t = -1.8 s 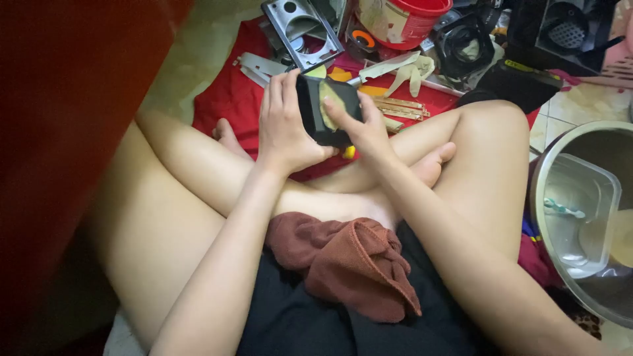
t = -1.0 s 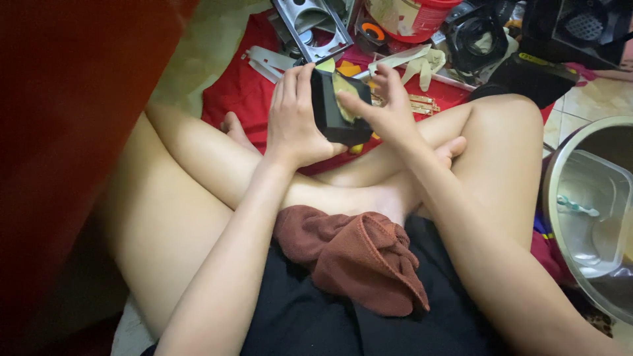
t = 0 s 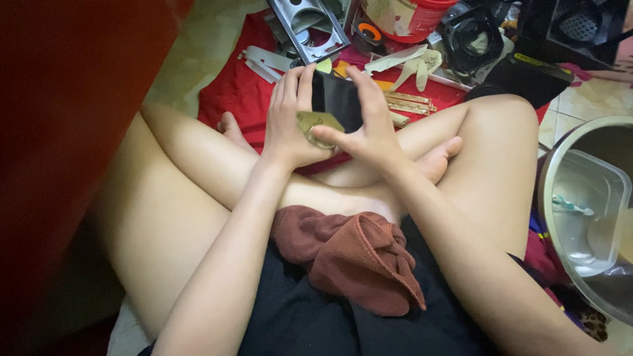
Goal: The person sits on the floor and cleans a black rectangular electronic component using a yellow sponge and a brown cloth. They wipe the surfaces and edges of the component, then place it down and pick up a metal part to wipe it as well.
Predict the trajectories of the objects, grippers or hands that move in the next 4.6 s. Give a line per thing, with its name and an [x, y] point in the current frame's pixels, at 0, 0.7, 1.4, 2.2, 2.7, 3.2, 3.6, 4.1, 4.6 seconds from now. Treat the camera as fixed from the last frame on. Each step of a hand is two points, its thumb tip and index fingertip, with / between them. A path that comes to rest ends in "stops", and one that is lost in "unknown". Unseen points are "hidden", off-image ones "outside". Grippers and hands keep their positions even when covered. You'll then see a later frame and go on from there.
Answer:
black plastic speaker casing: [334, 107] [340, 109] [324, 121] [319, 137] [317, 132] stops
yellow and black sandpaper piece: [319, 129] [353, 95] [331, 118] [334, 111] [318, 147] [338, 123] [331, 127] [315, 143] [315, 144]
left hand: [339, 132]/[314, 65] [344, 144]/[321, 64] [290, 74]/[281, 54] [311, 94]/[301, 109] [311, 94]/[300, 105] stops
right hand: [317, 134]/[348, 69] [349, 84]/[358, 81] [334, 118]/[338, 80] [328, 108]/[328, 84] [309, 150]/[329, 93] [340, 119]/[351, 93] [335, 120]/[339, 90] [308, 134]/[333, 91] [307, 144]/[345, 88]

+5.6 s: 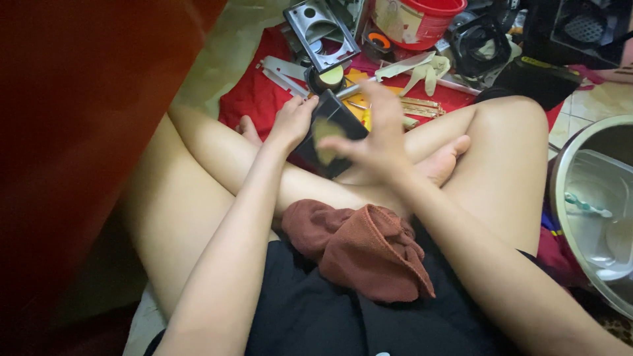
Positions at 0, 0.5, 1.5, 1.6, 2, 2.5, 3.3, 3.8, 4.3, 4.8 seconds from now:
yellow and black sandpaper piece: [328, 141] [335, 132] [331, 131] [321, 152] [323, 155] [349, 116] [328, 157] [336, 148] [345, 141] [350, 106]
right hand: [317, 150]/[358, 79] [326, 135]/[367, 80] [321, 135]/[357, 81] [313, 160]/[347, 90] [315, 161]/[349, 90] [341, 117]/[380, 76] [326, 161]/[356, 89] [330, 151]/[366, 88] [339, 146]/[366, 89] [345, 97]/[364, 89]

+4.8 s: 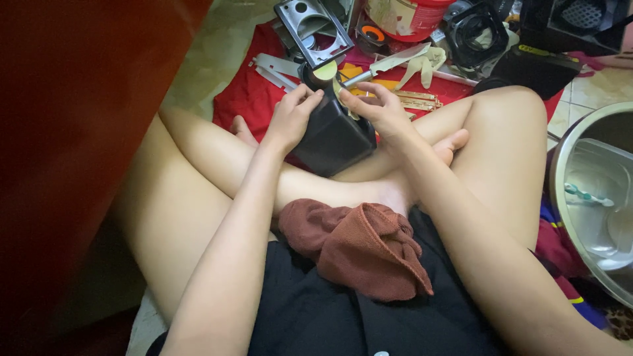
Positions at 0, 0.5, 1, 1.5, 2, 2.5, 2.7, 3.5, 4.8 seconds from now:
right hand: [340, 91]/[359, 82] [339, 94]/[341, 92] stops

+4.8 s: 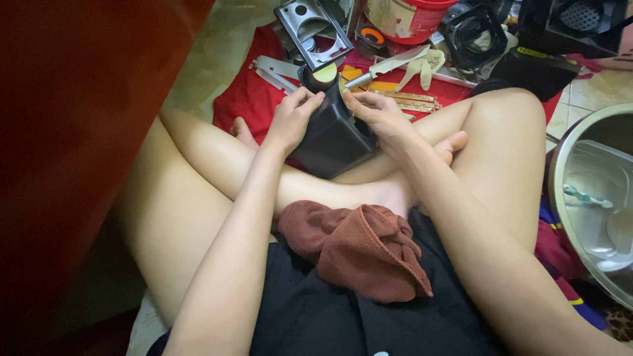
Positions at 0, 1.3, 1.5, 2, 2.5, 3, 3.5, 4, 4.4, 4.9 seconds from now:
yellow and black sandpaper piece: [347, 98] [354, 104] [358, 104] [359, 99] [360, 107] [356, 110] [359, 117] [361, 116] [364, 116] [363, 121]
right hand: [340, 92]/[341, 99] [345, 94]/[346, 100] [352, 97]/[352, 98] [347, 99]/[350, 98] [342, 110]/[347, 101] [356, 101]/[356, 115] [368, 105]/[367, 123] [369, 104]/[368, 120] [378, 104]/[376, 121] [371, 110]/[375, 134]

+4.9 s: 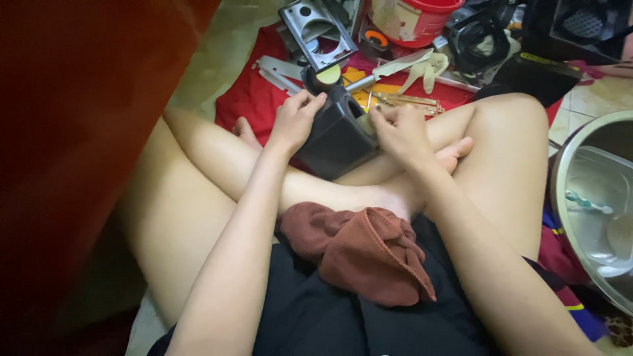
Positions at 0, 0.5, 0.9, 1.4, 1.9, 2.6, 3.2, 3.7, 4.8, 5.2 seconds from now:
yellow and black sandpaper piece: [367, 123] [389, 106] [383, 104] [386, 108] [376, 122] [370, 124] stops
right hand: [375, 112]/[378, 136] [400, 88]/[397, 90] [386, 85]/[391, 86] [382, 116]/[380, 104] [372, 125]/[363, 130] [363, 110]/[364, 132] [368, 106]/[366, 126] [362, 106]/[362, 128] [368, 102]/[366, 123] [370, 103]/[369, 124]

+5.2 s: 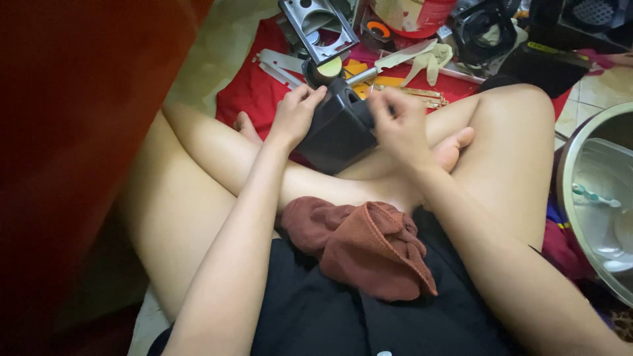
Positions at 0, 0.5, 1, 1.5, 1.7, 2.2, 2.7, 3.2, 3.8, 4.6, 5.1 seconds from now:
yellow and black sandpaper piece: [367, 114] [365, 115] [366, 115] [366, 117] [366, 115] [376, 110] [372, 116] [368, 119] [367, 117] [365, 108] [355, 103]
right hand: [371, 93]/[370, 115] [368, 93]/[370, 122] [367, 93]/[369, 120] [370, 95]/[373, 122] [372, 91]/[374, 121] [386, 86]/[387, 114] [380, 97]/[380, 121] [370, 104]/[371, 128] [368, 104]/[367, 122] [369, 83]/[361, 97] [356, 79]/[351, 97]

